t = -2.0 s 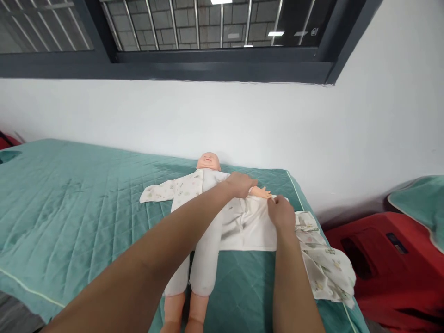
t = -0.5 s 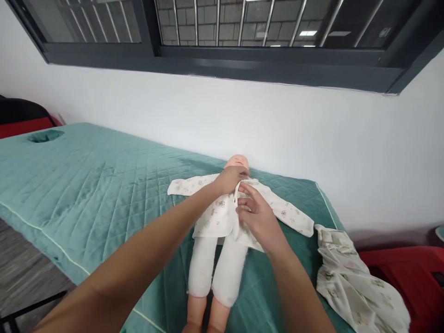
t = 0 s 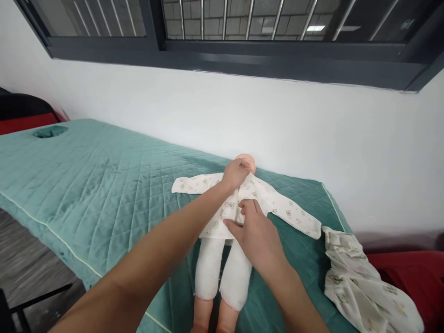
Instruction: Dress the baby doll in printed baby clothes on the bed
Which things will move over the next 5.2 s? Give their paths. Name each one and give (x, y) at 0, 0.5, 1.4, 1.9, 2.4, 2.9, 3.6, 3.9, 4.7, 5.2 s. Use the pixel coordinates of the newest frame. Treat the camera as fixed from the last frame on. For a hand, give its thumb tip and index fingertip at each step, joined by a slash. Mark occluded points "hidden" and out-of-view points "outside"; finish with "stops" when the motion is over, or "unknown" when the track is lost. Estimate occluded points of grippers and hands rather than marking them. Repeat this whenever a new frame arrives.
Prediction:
white printed baby shirt: (234, 203) (238, 210) (237, 208) (235, 210) (233, 209) (235, 209) (245, 197) (247, 197) (246, 196) (242, 196)
left hand: (245, 174)/(249, 169) (209, 199)/(212, 192) (198, 231)/(199, 229) (190, 231)/(194, 223) (198, 236)/(203, 234) (199, 207)/(204, 205) (226, 178)/(234, 180) unknown
right hand: (231, 219)/(236, 211) (272, 197)/(273, 208) (263, 243)/(265, 234) (272, 260)/(273, 237) (244, 251)/(232, 232) (288, 227)/(285, 222) (280, 193)/(271, 185) (287, 195)/(280, 189) (321, 204)/(333, 203) (251, 170)/(254, 177)

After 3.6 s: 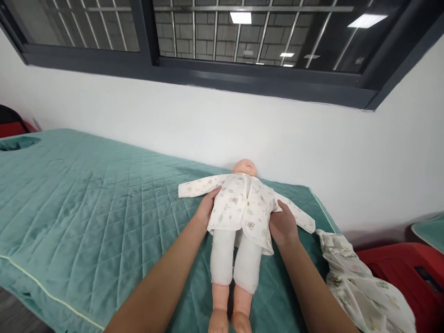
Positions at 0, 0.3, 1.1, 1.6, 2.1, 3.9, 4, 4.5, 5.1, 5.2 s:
white printed baby shirt: (243, 205) (244, 204) (243, 204) (240, 204) (240, 200) (238, 215) stops
white printed baby pants: (362, 287) (362, 287) (362, 287) (362, 287) (362, 287) (355, 277) outside outside hidden hidden
right hand: (276, 199)/(267, 192) (282, 201)/(275, 195) (313, 207)/(323, 206) (247, 178)/(251, 184) (246, 191)/(243, 187) (346, 308)/(350, 316) (337, 318)/(336, 321) unknown

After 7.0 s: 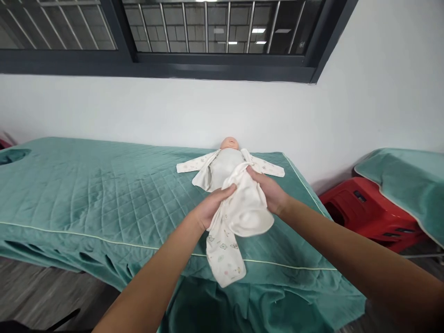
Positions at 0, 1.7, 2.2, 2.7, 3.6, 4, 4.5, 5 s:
white printed baby pants: (236, 217) (235, 206) (227, 205) (226, 203) (228, 197) (230, 197) (231, 204) (238, 217)
baby doll: (228, 165) (228, 165) (228, 165) (228, 165) (228, 165) (228, 165) (228, 165) (232, 176)
left hand: (237, 186)/(247, 189) (249, 176)/(246, 177) (232, 174)/(228, 173) (222, 173)/(219, 176) (223, 179)/(225, 178) (223, 180)/(223, 180) (221, 185)/(222, 187) (228, 229)/(225, 221)

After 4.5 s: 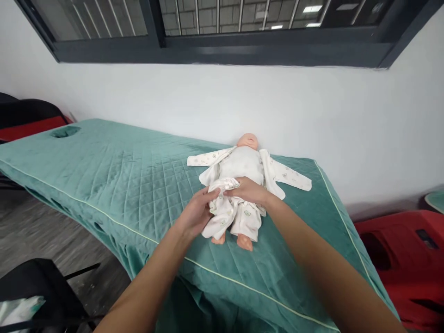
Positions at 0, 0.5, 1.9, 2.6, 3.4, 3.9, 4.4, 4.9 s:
white printed baby pants: (231, 213) (235, 227) (236, 227) (236, 210) (236, 209) (235, 208) (236, 211) (236, 212)
left hand: (222, 189)/(224, 191) (219, 244)/(220, 231) (213, 196)/(215, 198) (220, 176)/(222, 173) (221, 172)/(222, 170) (222, 170)/(224, 167) (221, 176)/(224, 174) (213, 186)/(213, 190)
right hand: (223, 194)/(222, 190) (232, 207)/(233, 208) (226, 205)/(221, 198) (231, 184)/(229, 181) (235, 187)/(239, 188) (240, 187)/(241, 186) (240, 182)/(239, 187) (248, 177)/(249, 184)

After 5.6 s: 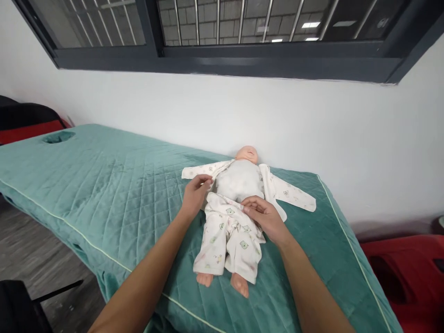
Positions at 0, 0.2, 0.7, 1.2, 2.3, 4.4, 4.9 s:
left hand: (208, 180)/(210, 179) (213, 171)/(213, 171) (206, 171)/(205, 176) (194, 175)/(193, 175) (222, 183)/(219, 186) unknown
right hand: (244, 205)/(242, 205) (269, 192)/(270, 193) (277, 199)/(281, 207) (295, 209)/(299, 212) (257, 198)/(261, 211) (254, 199)/(250, 192) (256, 198)/(253, 196)

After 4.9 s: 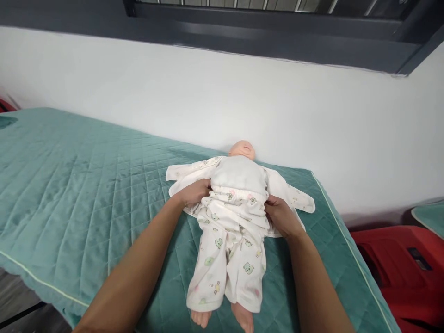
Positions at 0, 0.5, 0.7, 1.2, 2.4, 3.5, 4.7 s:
white printed baby pants: (230, 243) (230, 245) (229, 245) (228, 248) (231, 237) (231, 233) (230, 233)
left hand: (212, 200)/(219, 200) (209, 192)/(210, 193) (212, 178)/(210, 180) (225, 202)/(220, 196) (208, 189)/(211, 185) (217, 179)/(215, 181) (215, 180)/(215, 183)
right hand: (256, 203)/(252, 199) (267, 200)/(263, 198) (267, 191)/(269, 191) (248, 207)/(255, 204) (261, 198)/(262, 199) (261, 205)/(259, 202) (259, 193)/(258, 185)

